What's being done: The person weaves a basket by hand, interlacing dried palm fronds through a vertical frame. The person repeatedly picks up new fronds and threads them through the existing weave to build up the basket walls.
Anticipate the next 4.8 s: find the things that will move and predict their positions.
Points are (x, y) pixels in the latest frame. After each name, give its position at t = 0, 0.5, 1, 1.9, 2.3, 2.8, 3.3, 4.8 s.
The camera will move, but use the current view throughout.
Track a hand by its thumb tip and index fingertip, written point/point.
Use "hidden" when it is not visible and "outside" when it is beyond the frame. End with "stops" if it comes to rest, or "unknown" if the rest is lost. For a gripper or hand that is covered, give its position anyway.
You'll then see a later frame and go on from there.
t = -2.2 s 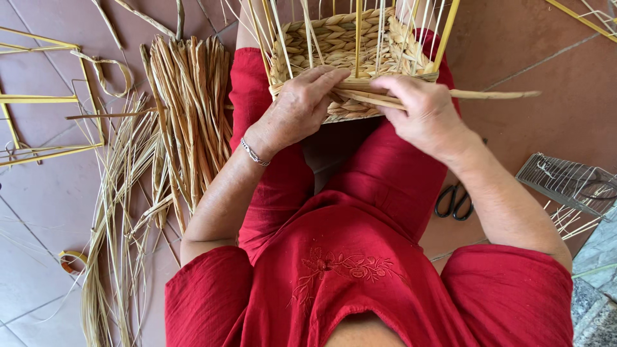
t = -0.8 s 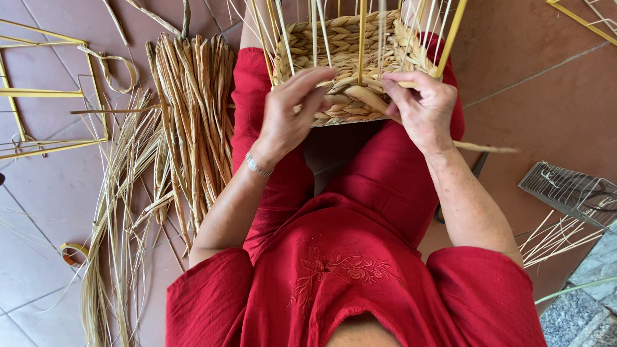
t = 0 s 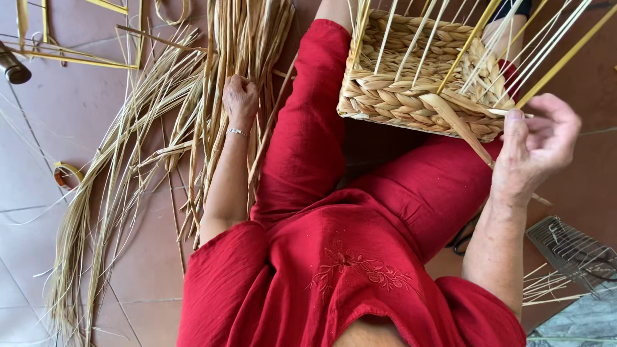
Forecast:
long twisted dried frond: hidden (364, 109) (441, 130) (516, 183) (487, 198) outside (549, 141) outside
left hand: (248, 78)/(247, 80) (314, 128)/(312, 124) (393, 138)/(391, 132) (462, 175)/(465, 172) (467, 204)/(456, 219) (444, 173)/(456, 160) (422, 110)/(445, 100) (474, 91)/(486, 77)
right hand: (516, 110)/(542, 101) (403, 104)/(400, 76) (540, 122)/(534, 111) (587, 192)/(603, 182) (564, 165)/(566, 163) outside (464, 92)/(473, 97) (508, 93)/(511, 91)

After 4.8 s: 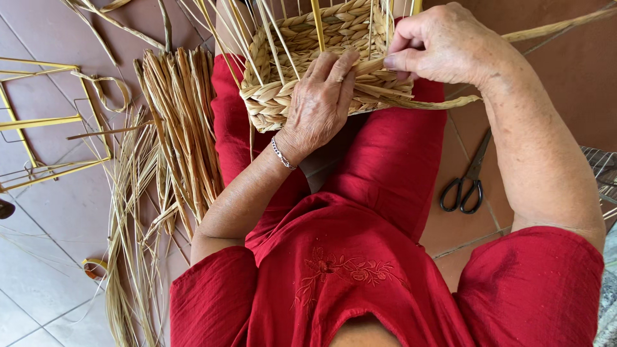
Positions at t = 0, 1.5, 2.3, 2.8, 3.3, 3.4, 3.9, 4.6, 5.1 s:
woven basket with upright frame: (326, 66) (322, 64) (324, 64) (322, 67) (317, 76) (316, 74) (307, 75) (300, 82) (322, 71)
long twisted dried frond: (525, 34) (481, 32) (492, 69) (387, 70) hidden hidden hidden hidden hidden
flat pale dried frond: hidden hidden hidden hidden hidden hidden hidden (311, 137) (566, 38)
left hand: (352, 73)/(352, 58) (362, 79)/(371, 57) (365, 79)/(360, 73) (369, 54)/(358, 25) (199, 105)/(195, 112) (206, 105)/(202, 114) (205, 116)/(195, 120) (280, 170)/(276, 159) (362, 71)/(358, 51)
right hand: (385, 62)/(390, 57) (382, 61)/(384, 56) (377, 68)/(403, 60) (403, 67)/(421, 71) (410, 65)/(420, 55) (424, 58)/(430, 50) (387, 85)/(389, 84) (343, 120)/(325, 110) (533, 74)/(547, 70)

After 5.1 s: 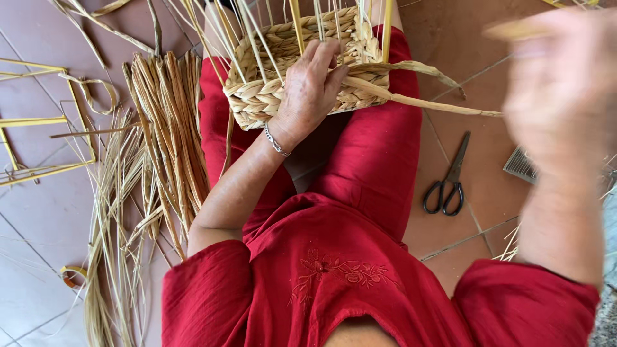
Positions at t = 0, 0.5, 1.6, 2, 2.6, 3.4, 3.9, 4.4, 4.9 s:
woven basket with upright frame: (307, 67) (308, 63) (318, 62) stops
flat pale dried frond: (521, 31) (319, 138) (526, 33) (397, 58) (397, 59) hidden hidden hidden hidden
left hand: (345, 69)/(340, 49) (339, 97)/(335, 93) (364, 88)/(371, 65) (367, 57)/(367, 47) (361, 48)/(351, 11) (382, 51)/(373, 41) (381, 54)/(382, 51) (378, 56)/(378, 52) (396, 52)/(377, 63)
right hand: (495, 65)/(507, 61) (355, 78)/(367, 72) (406, 36)/(411, 29) (404, 63)/(406, 50) (415, 66)/(435, 49) (439, 16)/(438, 22) (398, 32)/(383, 6) (416, 44)/(408, 34) (499, 55)/(465, 56)

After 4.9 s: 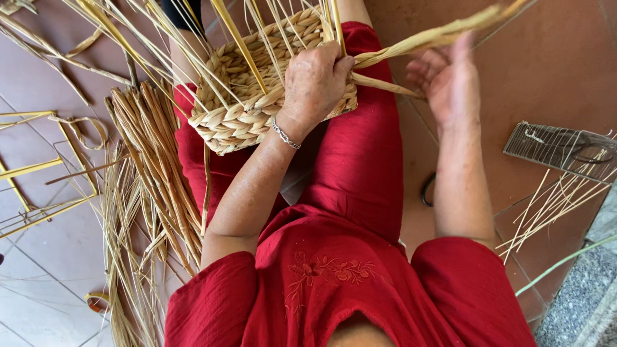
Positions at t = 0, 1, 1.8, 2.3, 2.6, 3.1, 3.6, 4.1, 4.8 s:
woven basket with upright frame: (275, 82) (240, 89) (269, 91) (262, 92) (249, 97) (254, 95) (260, 91) (264, 95) (264, 95)
thin bent dried frond: (207, 183) (207, 183) (207, 183) (207, 183) (207, 183) (207, 183) (207, 183) (152, 228) (152, 234)
left hand: (353, 57)/(336, 70) (286, 42)/(279, 68) (199, 119)/(192, 122) (206, 120)/(199, 104) (219, 132)/(207, 128) (205, 131)/(193, 131) (208, 162)/(184, 162) (190, 240)/(178, 236) (207, 275)/(197, 270)
right hand: (467, 42)/(432, 47) (358, 43)/(363, 44) (283, 118)/(309, 119) (263, 111)/(264, 109) (231, 98)/(244, 103) (230, 114)/(248, 107) (255, 117)/(269, 116) (196, 224)/(171, 213) (219, 258)/(199, 241)

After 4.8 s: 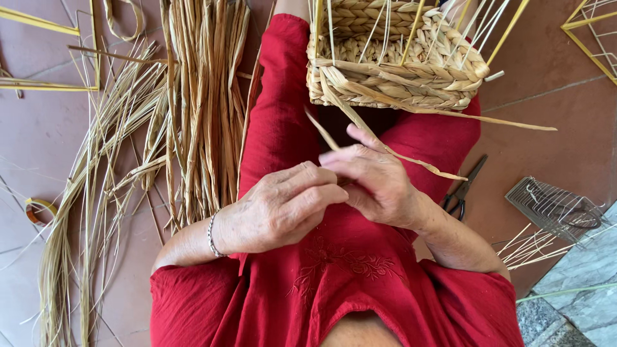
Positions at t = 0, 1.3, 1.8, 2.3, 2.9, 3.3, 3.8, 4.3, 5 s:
left hand: (326, 201)/(343, 190) (335, 57)/(330, 51) (344, 56)/(360, 41) (357, 89)/(352, 63) (347, 74)/(350, 68) (358, 47)/(350, 43) (358, 46)/(362, 40) (364, 71)/(395, 44) (387, 83)/(378, 65)
right hand: (330, 190)/(327, 166) (348, 64)/(355, 60) (370, 88)/(375, 83) (384, 50)/(396, 52) (364, 61)/(393, 51) (382, 76)/(402, 81) (356, 128)/(386, 92) (414, 39)/(416, 47) (409, 54)/(417, 59)

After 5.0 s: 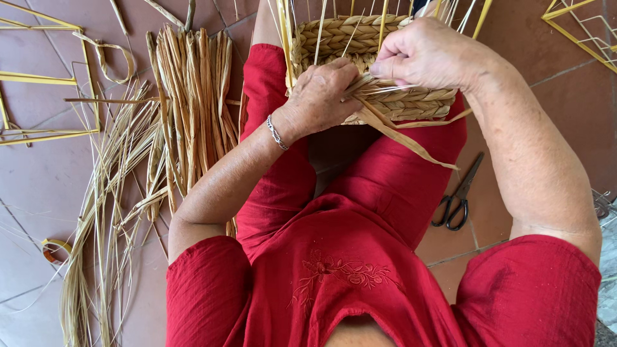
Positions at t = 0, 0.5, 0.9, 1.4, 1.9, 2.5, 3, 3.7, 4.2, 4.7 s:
left hand: (360, 101)/(350, 85) (350, 88)/(349, 79) (357, 72)/(350, 67) (360, 78)/(370, 66) (368, 66)/(363, 55) (368, 72)/(375, 72) (376, 78)/(367, 84) (375, 93)/(397, 80) (391, 70)/(389, 70) (393, 77)/(389, 60)
right hand: (377, 73)/(387, 76) (365, 78)/(395, 70) (369, 85)/(394, 91) (394, 127)/(406, 109) (399, 59)/(404, 55) (390, 54)/(393, 33) (433, 92)/(419, 95) (494, 126)/(483, 122) (480, 205)/(464, 207) (408, 67)/(405, 63)

